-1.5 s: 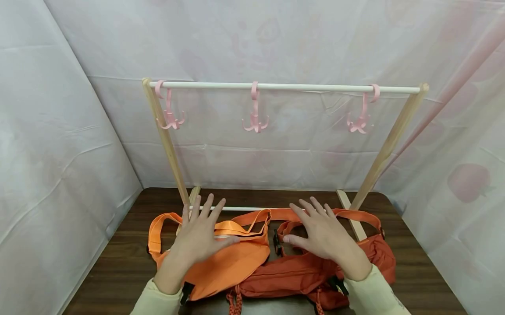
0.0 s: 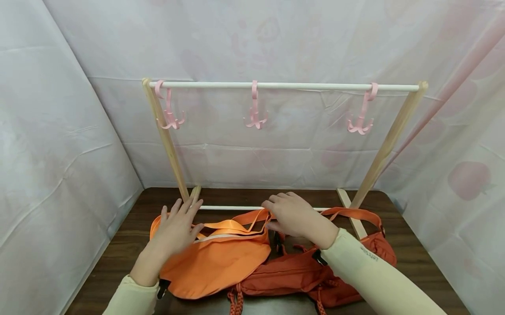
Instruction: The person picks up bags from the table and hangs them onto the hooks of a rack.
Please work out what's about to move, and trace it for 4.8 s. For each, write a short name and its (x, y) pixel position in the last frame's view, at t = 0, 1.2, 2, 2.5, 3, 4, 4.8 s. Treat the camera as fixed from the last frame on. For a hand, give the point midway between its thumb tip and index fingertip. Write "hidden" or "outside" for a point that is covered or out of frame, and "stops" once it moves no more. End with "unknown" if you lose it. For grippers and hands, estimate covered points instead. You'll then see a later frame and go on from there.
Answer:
left hand: (200, 214) (195, 229) (197, 223) (199, 209) (203, 197) (185, 176) (164, 169)
right hand: (262, 219) (248, 222) (243, 221) (230, 214) (217, 212) (220, 202) (218, 180)

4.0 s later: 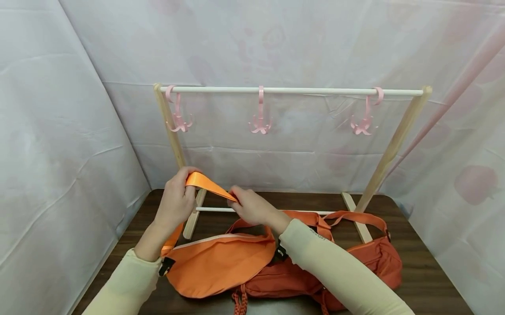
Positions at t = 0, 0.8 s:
left hand: (193, 177) (173, 171)
right hand: (225, 203) (224, 182)

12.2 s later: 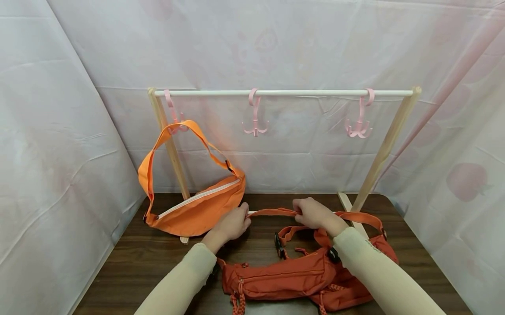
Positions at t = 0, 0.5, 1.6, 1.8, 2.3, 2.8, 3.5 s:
rust-red waist bag with braided pulls: (278, 277) (278, 277) (275, 276) (273, 273) (264, 264) (255, 247) (249, 230)
left hand: (247, 220) (243, 211) (237, 201) (238, 192) (229, 198) (227, 180) (221, 148)
right hand: (297, 217) (296, 206) (284, 199) (282, 198) (277, 194) (274, 182) (272, 168)

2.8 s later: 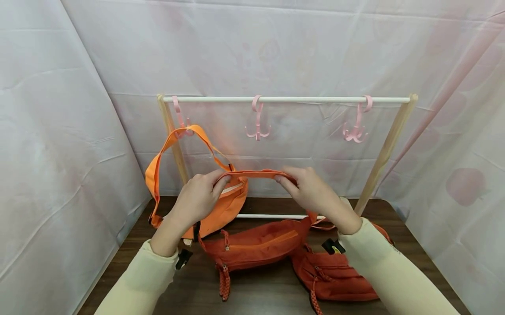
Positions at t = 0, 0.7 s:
rust-red waist bag with braided pulls: (257, 245) (252, 227)
left hand: (230, 182) (225, 151)
right hand: (276, 184) (274, 170)

